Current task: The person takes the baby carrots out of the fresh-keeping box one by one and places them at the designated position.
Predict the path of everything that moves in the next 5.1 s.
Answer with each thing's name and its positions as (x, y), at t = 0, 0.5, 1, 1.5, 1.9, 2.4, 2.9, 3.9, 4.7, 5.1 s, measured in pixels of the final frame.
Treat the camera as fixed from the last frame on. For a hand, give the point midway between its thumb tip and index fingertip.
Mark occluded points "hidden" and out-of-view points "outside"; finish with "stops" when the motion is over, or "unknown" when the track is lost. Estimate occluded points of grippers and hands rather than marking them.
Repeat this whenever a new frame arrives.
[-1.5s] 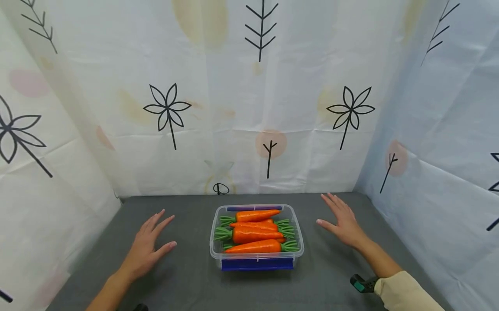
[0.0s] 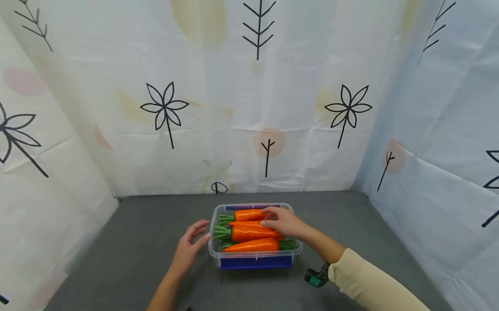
orange carrot with green top: (250, 233) (250, 233) (251, 233) (260, 220) (270, 202) (285, 193) (294, 197) (301, 205) (299, 211) (299, 211)
left hand: (208, 230) (217, 234) stops
right hand: (259, 221) (250, 228) (254, 229) (266, 217) (279, 204) (295, 197) (302, 202) (308, 209) (309, 208) (304, 191)

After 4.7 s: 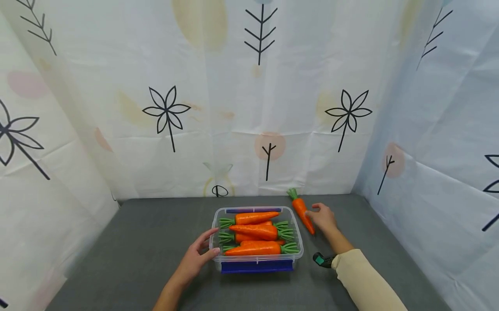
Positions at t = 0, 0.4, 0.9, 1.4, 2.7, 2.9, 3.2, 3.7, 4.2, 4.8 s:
orange carrot with green top: (259, 232) (259, 232) (259, 232) (259, 232) (257, 232) (257, 229) (256, 216) (270, 190) (293, 186) (307, 195)
right hand: (309, 211) (305, 194) (283, 184) (266, 197) (257, 236) (257, 231) (256, 218) (271, 193) (293, 189) (309, 198)

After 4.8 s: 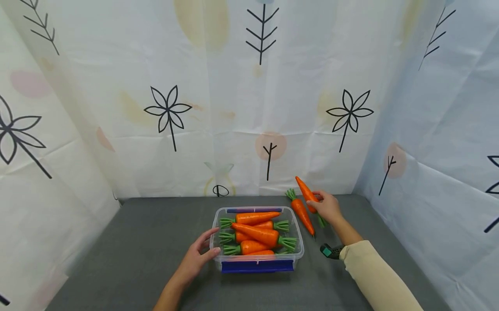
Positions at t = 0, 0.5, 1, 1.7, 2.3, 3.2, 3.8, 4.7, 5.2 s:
orange carrot with green top: (308, 195) (314, 208) (314, 213) stops
orange carrot with green top: (260, 235) (260, 235) (260, 235) (260, 235) (260, 235) (260, 235) (259, 237) (265, 206) (287, 193)
right hand: (310, 198) (316, 210) (316, 213) (309, 194) (277, 193) (252, 231) (256, 237) (262, 206) (285, 192)

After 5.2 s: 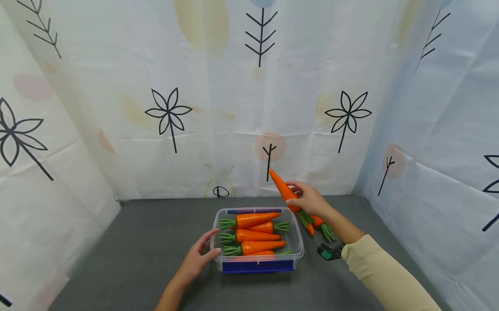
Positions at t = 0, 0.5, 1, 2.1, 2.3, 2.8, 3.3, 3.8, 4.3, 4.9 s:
orange carrot with green top: (286, 193) (308, 191) (323, 201) (326, 214) stops
right hand: (285, 193) (310, 193) (324, 203) (328, 206) (326, 201) (308, 187) (283, 189) (264, 206) (253, 218) (251, 220)

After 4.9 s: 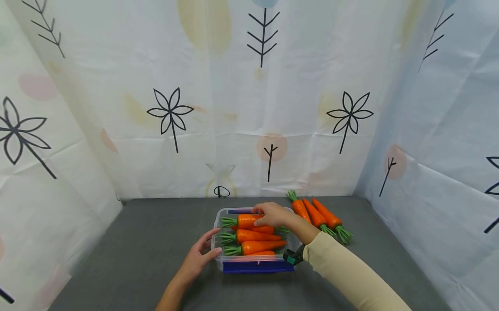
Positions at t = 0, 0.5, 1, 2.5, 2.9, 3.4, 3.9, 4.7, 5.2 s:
orange carrot with green top: (253, 221) (254, 224) (256, 222) (320, 195) (331, 202) (338, 210) (341, 213) (343, 218) (343, 218)
right hand: (252, 220) (253, 225) (253, 222) (321, 197) (334, 206) (342, 214) (344, 216) (351, 209) (330, 209)

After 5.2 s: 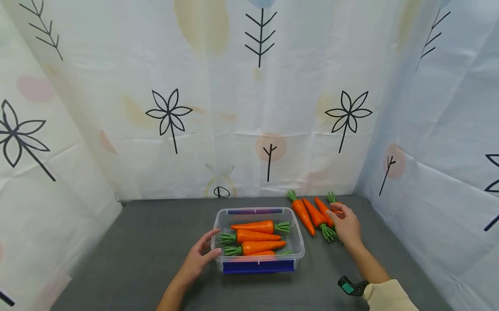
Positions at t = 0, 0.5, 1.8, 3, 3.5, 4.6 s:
orange carrot with green top: (253, 236) (253, 236) (253, 236) (257, 231) (247, 209) (204, 205)
left hand: (217, 240) (218, 240) (248, 231) (251, 232) (242, 214) (200, 211)
right hand: (329, 208) (303, 216) (291, 224) stops

